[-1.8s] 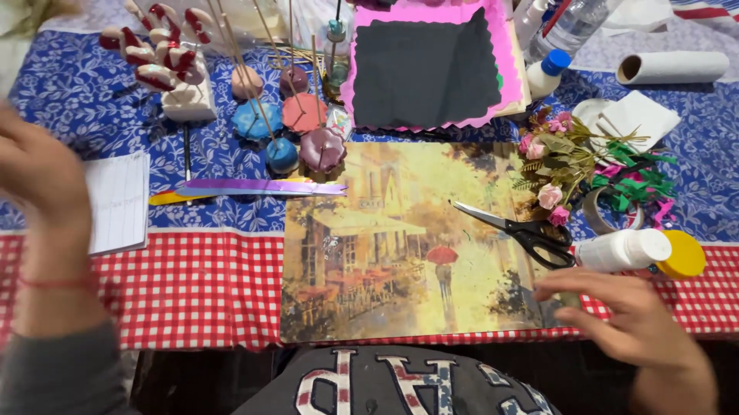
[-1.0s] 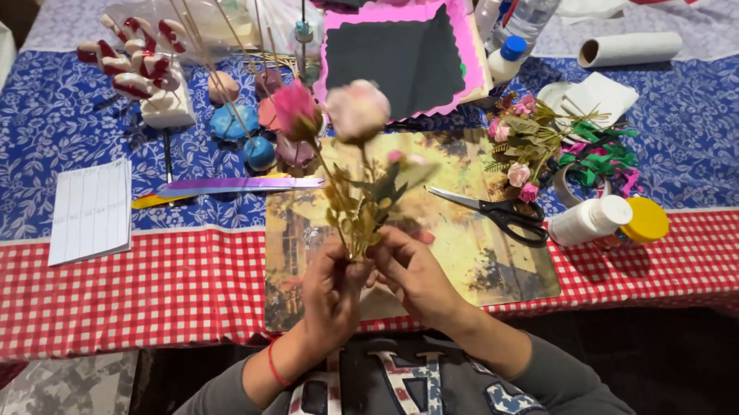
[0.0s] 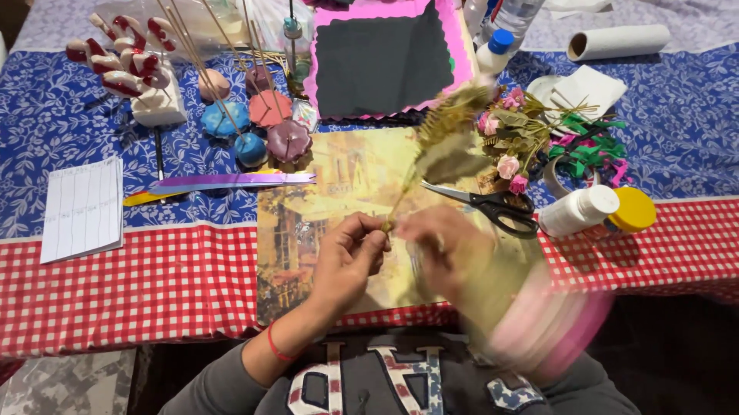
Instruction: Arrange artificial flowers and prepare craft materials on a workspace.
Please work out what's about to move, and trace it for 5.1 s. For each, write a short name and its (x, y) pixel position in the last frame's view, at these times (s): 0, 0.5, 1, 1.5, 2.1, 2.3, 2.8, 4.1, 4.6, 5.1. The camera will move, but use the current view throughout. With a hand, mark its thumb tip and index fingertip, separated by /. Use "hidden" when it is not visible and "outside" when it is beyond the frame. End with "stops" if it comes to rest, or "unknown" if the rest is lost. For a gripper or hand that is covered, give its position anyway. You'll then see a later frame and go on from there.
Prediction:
long artificial flower stem with leaves and buds: (436, 150) (423, 166) (422, 171) (423, 139) (420, 136) (419, 121) (279, 108) hidden hidden (73, 94)
artificial pink rose sprig: (525, 305) (412, 348) (419, 359) (454, 211) (484, 196) (495, 191) (588, 177) (560, 162) stops
left hand: (382, 236)/(385, 234) (385, 236)/(388, 235) (381, 236)/(384, 235) (391, 243)/(390, 237) (386, 247)/(385, 243) (385, 246)/(384, 239) (264, 240)/(265, 232) unknown
right hand: (409, 226)/(404, 218) (393, 237)/(397, 230) (391, 258)/(395, 247) (426, 211)/(413, 232) (404, 229)/(408, 220) (408, 223)/(410, 217) (504, 191)/(498, 187) (632, 115)/(641, 98) (499, 289)/(488, 284) (496, 114)/(494, 107)

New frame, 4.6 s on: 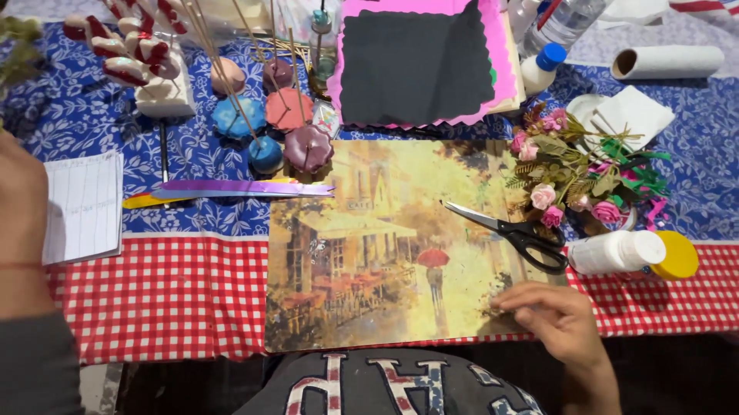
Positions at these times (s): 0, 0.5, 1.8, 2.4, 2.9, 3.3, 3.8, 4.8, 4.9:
long artificial flower stem with leaves and buds: hidden (60, 75) (65, 110) stops
translucent wrapping sheet: hidden hidden (503, 62) (495, 63) (500, 64) (495, 70) (569, 149) (444, 240) (445, 243)
pink scalloped paper sheets: (503, 69) (503, 69) (496, 50) (486, 53) (479, 50) (478, 51) (519, 44) (504, 79) (504, 79)
right hand: (518, 310)/(507, 304) (533, 121)/(531, 112) (488, 63)/(499, 64) (499, 72)/(510, 64) (486, 76)/(493, 83) (490, 68)/(508, 83) (627, 235)/(648, 241) (500, 332)/(516, 316) (502, 331)/(518, 315)

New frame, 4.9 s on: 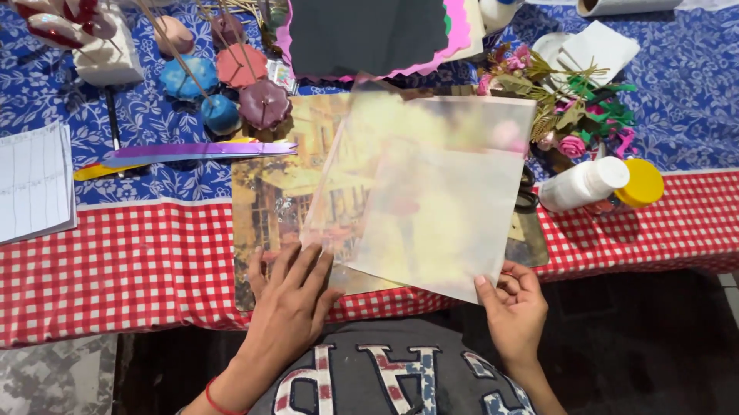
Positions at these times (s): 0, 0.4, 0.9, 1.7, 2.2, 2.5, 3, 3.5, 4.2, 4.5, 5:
translucent wrapping sheet: (424, 193) (482, 214) (366, 195) (439, 141) (403, 181) (395, 194) (367, 180) (367, 178) (378, 177) (375, 172) (382, 261)
black scalloped paper sheet: (366, 35) (366, 35) (366, 35) (366, 35) (366, 35) (366, 35) (366, 35) (366, 35) (366, 35) (366, 35) (380, 0)
left hand: (337, 290)/(327, 254) (335, 235)/(387, 211) (318, 233)/(341, 228) (490, 254)/(480, 138) (397, 313)/(406, 255) (358, 300)/(372, 251) (388, 298)/(391, 234) (384, 297)/(399, 240) (357, 258)/(379, 219) (372, 270)/(384, 228) (370, 262)/(369, 240)
right hand: (483, 278)/(498, 263) (453, 367)/(450, 370) (362, 320)/(342, 309) (446, 262)/(442, 224) (470, 268)/(471, 251) (474, 272)/(458, 270) (441, 238)/(451, 213) (405, 244)/(442, 192) (407, 250)/(437, 201) (419, 209)/(436, 172) (350, 69)/(347, 60)

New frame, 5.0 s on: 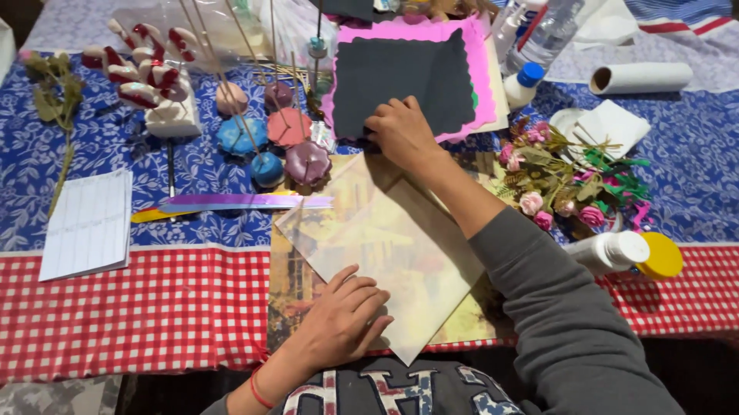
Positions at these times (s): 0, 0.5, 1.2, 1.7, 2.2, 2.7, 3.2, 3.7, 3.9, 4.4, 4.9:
black scalloped paper sheet: (402, 83) (394, 73) (388, 219) (394, 222) (390, 217) (373, 224) (371, 221) (366, 221) (360, 219) (367, 218) (367, 218)
left hand: (388, 322)/(387, 299) (391, 323)/(389, 302) (362, 291)/(366, 263) (375, 307)/(376, 280) (335, 282)/(318, 245) (346, 285)/(319, 250) (358, 286)/(343, 255) (369, 292)/(354, 255) (381, 304)/(370, 265) (383, 306)/(371, 264) (374, 302)/(371, 271)
right hand: (372, 138)/(371, 130) (407, 70)/(408, 66) (439, 281)/(422, 270) (453, 284)/(433, 272) (406, 289)/(412, 235) (395, 301)/(395, 240) (396, 298)/(396, 236) (409, 289)/(417, 232) (406, 287)/(414, 228) (414, 284)/(421, 225) (628, 277)/(644, 273)

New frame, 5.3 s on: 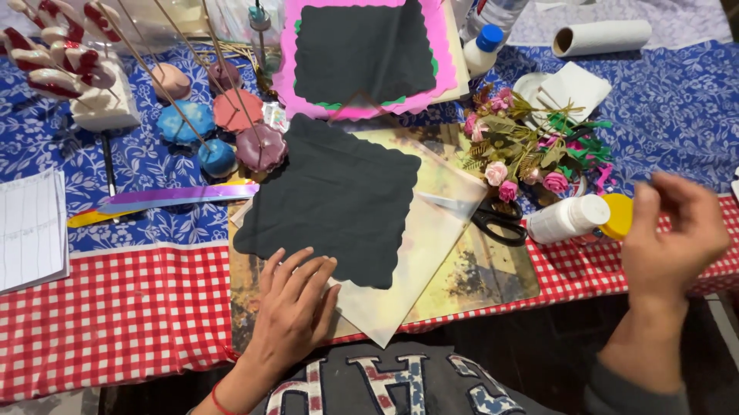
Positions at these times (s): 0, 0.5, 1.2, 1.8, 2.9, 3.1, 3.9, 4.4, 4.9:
white glue bottle with blue cap: (482, 52) (482, 52) (491, 52) (502, 64) stops
roll of clear tape: (567, 188) (567, 188) (567, 188) (567, 188) (581, 177) (637, 159) (470, 239) (649, 200) (693, 160)
green ribbon scrap: hidden hidden hidden hidden hidden (628, 172) (442, 234) (613, 197) (574, 159)
left hand: (334, 288)/(332, 261) (328, 289)/(326, 263) (329, 283)/(327, 258) (329, 285)/(327, 261) (327, 284)/(327, 263) (328, 284)/(328, 265) (457, 250)/(450, 215) (589, 188)/(640, 169) (636, 128)/(618, 148)
right hand: (646, 184)/(660, 179) (530, 64)/(532, 48) (490, 76)/(510, 43) (616, 135)/(616, 130) (602, 183)/(595, 172) (651, 155)/(643, 150) (524, 234)/(497, 224) (692, 214)/(669, 197) (710, 161)/(703, 156)

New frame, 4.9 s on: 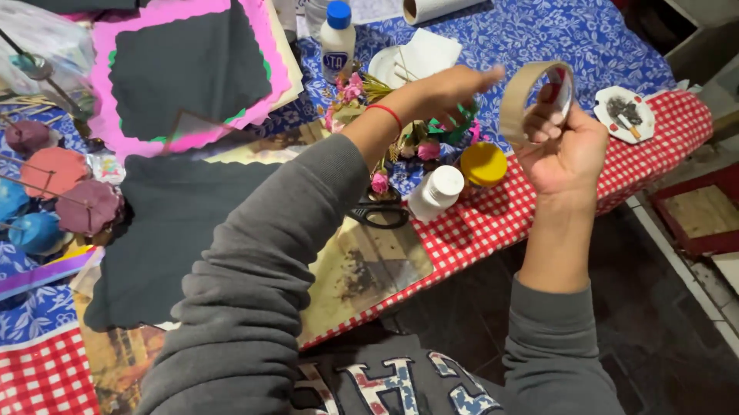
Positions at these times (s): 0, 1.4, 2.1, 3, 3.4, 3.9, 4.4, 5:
roll of clear tape: (537, 104) (235, 231) (222, 261) (238, 267) (213, 315) (205, 338) (208, 344) (213, 348)
left hand: (495, 77)/(489, 100) (188, 249)/(197, 208) (191, 342)/(166, 258) (149, 331)/(124, 286) (155, 324)/(151, 310) (129, 340)/(133, 321) (154, 364)/(150, 350) (153, 389)/(158, 358)
right hand: (562, 96)/(554, 93) (262, 231)/(254, 227) (256, 273)/(244, 263) (265, 268)/(253, 266) (249, 303)/(256, 300) (242, 323)/(236, 318) (252, 333)/(263, 325) (251, 335)/(246, 329)

